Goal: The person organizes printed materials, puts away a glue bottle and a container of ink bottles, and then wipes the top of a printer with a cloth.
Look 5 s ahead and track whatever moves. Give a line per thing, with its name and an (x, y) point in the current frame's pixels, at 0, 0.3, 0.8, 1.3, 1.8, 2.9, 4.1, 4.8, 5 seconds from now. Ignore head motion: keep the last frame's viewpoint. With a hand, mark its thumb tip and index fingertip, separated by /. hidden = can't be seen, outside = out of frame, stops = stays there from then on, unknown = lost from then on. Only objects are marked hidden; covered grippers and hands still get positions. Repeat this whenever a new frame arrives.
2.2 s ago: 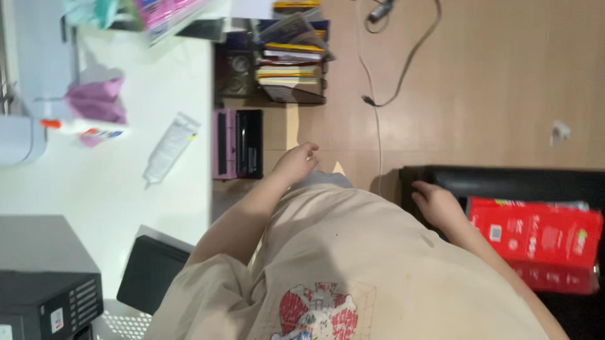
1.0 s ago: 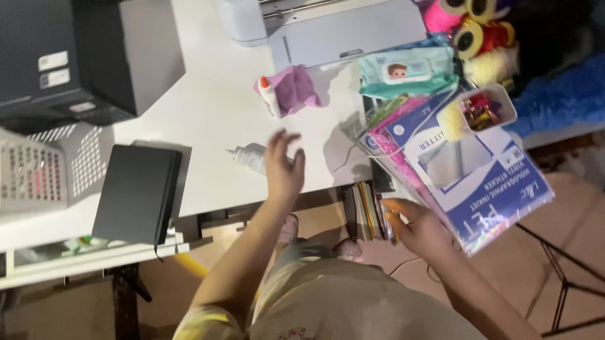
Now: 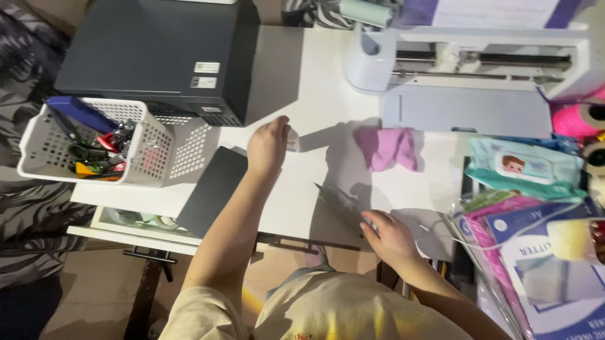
white glue bottle with orange cap: (290, 140) (282, 141) (284, 172) (274, 246) (148, 188) (94, 119) (102, 134) stops
silver adhesive tube: (342, 205) (339, 201) (352, 214) (289, 249) (154, 192) (85, 148) (93, 158) stops
black notebook: (214, 192) (214, 192) (214, 192) (214, 192) (214, 192) (214, 192) (239, 225) outside outside
left hand: (288, 134)/(287, 126) (286, 149)/(274, 127) (286, 186)/(275, 175) (288, 290)/(267, 246) (120, 237)/(100, 206) (115, 210)/(90, 184) (195, 249)/(205, 240) outside outside
right hand: (364, 231)/(363, 219) (347, 221)/(352, 201) (345, 228)/(350, 209) (278, 257)/(289, 224) (131, 207)/(135, 171) (63, 142)/(91, 105) (241, 263)/(252, 249) outside/(172, 318) outside

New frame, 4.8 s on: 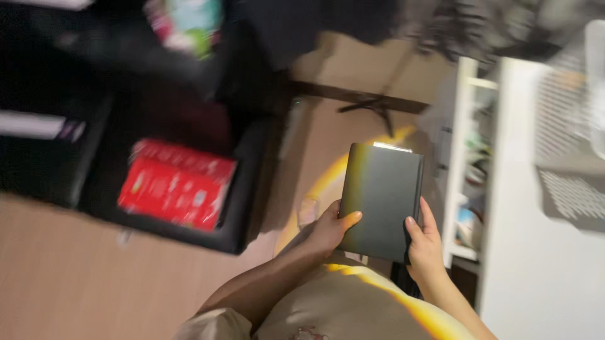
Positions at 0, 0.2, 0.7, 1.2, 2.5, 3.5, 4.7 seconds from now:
black notebook: (380, 201) (317, 200) (175, 199) (178, 185) hidden hidden hidden
white tray of ink bottles: outside outside outside outside outside outside (549, 287)
left hand: (359, 219)/(355, 211) (304, 219)/(299, 218) (175, 220)/(180, 222) (188, 201)/(190, 212) outside outside outside/(597, 225)
right hand: (411, 224)/(421, 205) (346, 206)/(350, 185) (257, 219)/(254, 211) unknown

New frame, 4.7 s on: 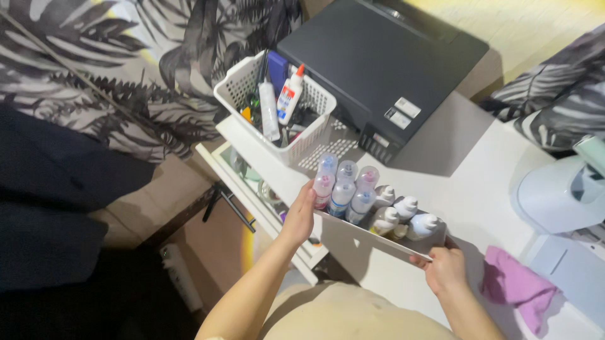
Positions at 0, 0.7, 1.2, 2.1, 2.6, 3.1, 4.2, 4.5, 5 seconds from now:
white tray of ink bottles: (373, 215) (354, 230) (354, 230) (341, 227) stops
pink cloth: (518, 285) (518, 285) (518, 285) (518, 285) (460, 252) (403, 109) (436, 45) (377, 11) (322, 58)
white plastic basket of tools: (275, 106) (275, 106) (275, 106) (275, 106) (275, 106) (275, 106) (268, 113) (269, 122) (265, 113)
light blue ink bottle with white cap: (422, 227) (422, 227) (386, 242) (391, 245) stops
left hand: (311, 195)/(319, 185) (316, 225)/(304, 202) (311, 232)/(302, 208) (299, 233)/(294, 216) (290, 222)/(292, 217) (276, 202)/(275, 201) (241, 128)/(227, 120) (239, 133)/(227, 127) (237, 126)/(225, 119)
right hand: (429, 261)/(429, 237) (410, 258)/(410, 252) (377, 258)/(382, 240) (461, 244)/(468, 236) (475, 243)/(478, 242) (382, 123)/(379, 108) (435, 44)/(453, 35) (381, 13)/(389, 14) (317, 68)/(324, 47)

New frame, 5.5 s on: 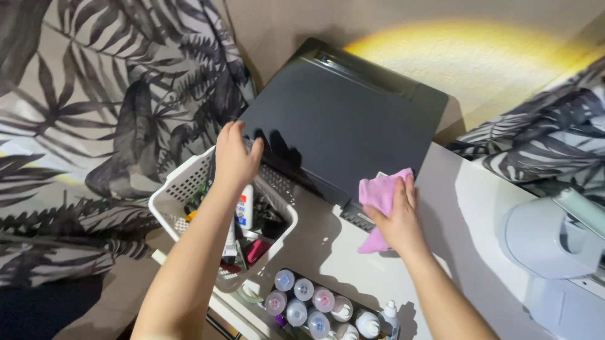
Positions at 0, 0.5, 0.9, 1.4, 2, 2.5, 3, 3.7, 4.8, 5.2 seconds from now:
pink cloth: (383, 203) (418, 197) (424, 142) (427, 174) (428, 209) (420, 95) (426, 88) (381, 230) (450, 300) (460, 327)
black Epson printer: (340, 130) (341, 139) (345, 141) (345, 146) (343, 140) (342, 146) (351, 152) (371, 146) (367, 158) (367, 158)
light blue ink bottle with white cap: (389, 321) (389, 321) (389, 321) (389, 321) (389, 321) (389, 321) (389, 321) (389, 321) (389, 321) (385, 333)
left hand: (258, 148)/(241, 130) (272, 119)/(246, 119) (275, 111)/(248, 120) (281, 133)/(246, 133) (281, 127)/(248, 130) (278, 125)/(248, 130) (279, 124)/(251, 129) (297, 119)/(269, 122) (296, 277)/(294, 253) outside/(243, 328)
right hand: (367, 213)/(400, 186) (425, 148)/(422, 155) (404, 137)/(424, 134) (419, 166)/(425, 166) (431, 199)/(441, 198) (413, 107)/(430, 94) (412, 99)/(433, 100) (367, 234)/(381, 224) (447, 314)/(464, 300) (384, 339)/(385, 302)

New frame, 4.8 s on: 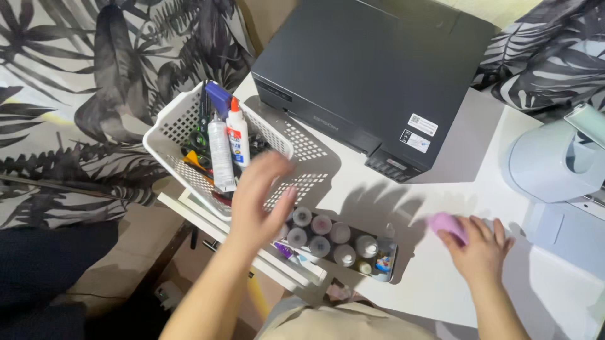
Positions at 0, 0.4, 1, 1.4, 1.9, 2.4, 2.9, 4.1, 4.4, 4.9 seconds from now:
white tray of ink bottles: (337, 246) (337, 246) (325, 236) (329, 239) (389, 207) (395, 99) (379, 54) (383, 29) stops
pink cloth: (449, 227) (457, 248) stops
white plastic basket of tools: (219, 151) (219, 151) (219, 151) (219, 151) (219, 151) (219, 151) (219, 151) (247, 204) (321, 239) (359, 216)
light blue ink bottle with white cap: (385, 253) (384, 271) (368, 262) (431, 38) stops
left hand: (293, 188)/(289, 166) (251, 261)/(249, 250) (269, 245)/(273, 236) (274, 245)/(270, 245) (309, 205)/(296, 209) (323, 93)/(315, 90) (292, 127)/(292, 106) (244, 271)/(234, 237) (302, 316)/(280, 270) (323, 292)/(312, 269)
right hand: (444, 238)/(462, 225) (383, 261)/(385, 229) (363, 277)/(374, 261) (391, 267)/(399, 250) (478, 263)/(470, 238) (463, 128)/(461, 131) (440, 94)/(436, 96) (408, 220)/(402, 210) (388, 253)/(385, 238) (423, 225)/(427, 214)

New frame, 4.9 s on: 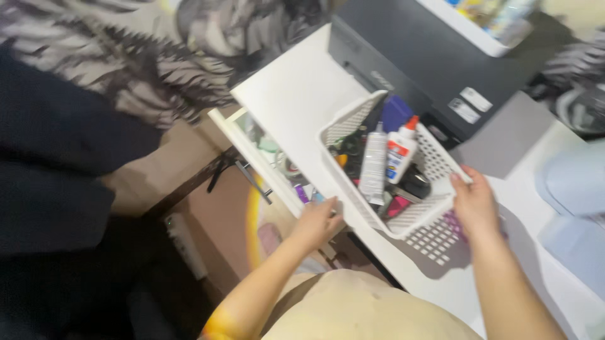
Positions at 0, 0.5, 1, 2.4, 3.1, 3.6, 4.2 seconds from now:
white plastic basket of tools: (393, 166) (386, 157) (338, 96) (413, 121) stops
left hand: (342, 221)/(336, 202) (314, 238)/(303, 206) (307, 235)/(304, 208) outside outside outside outside
right hand: (454, 181)/(459, 176) (399, 224)/(399, 213) (351, 154)/(355, 155) outside outside outside outside

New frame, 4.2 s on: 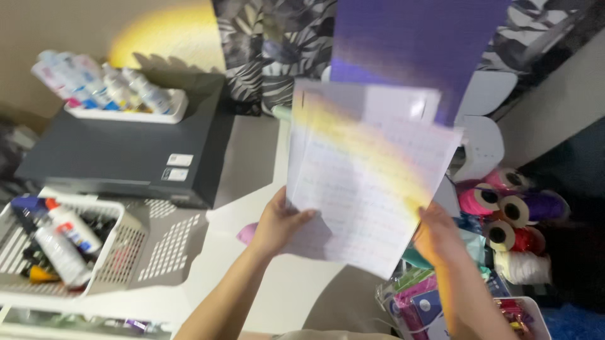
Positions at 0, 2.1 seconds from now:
printed paper sheets: (367, 178) (243, 257)
purple cutting mat: (416, 52) (447, 73)
left hand: (320, 216)/(305, 188) (218, 281)/(190, 262)
right hand: (418, 213)/(410, 202) (485, 147)/(491, 135)

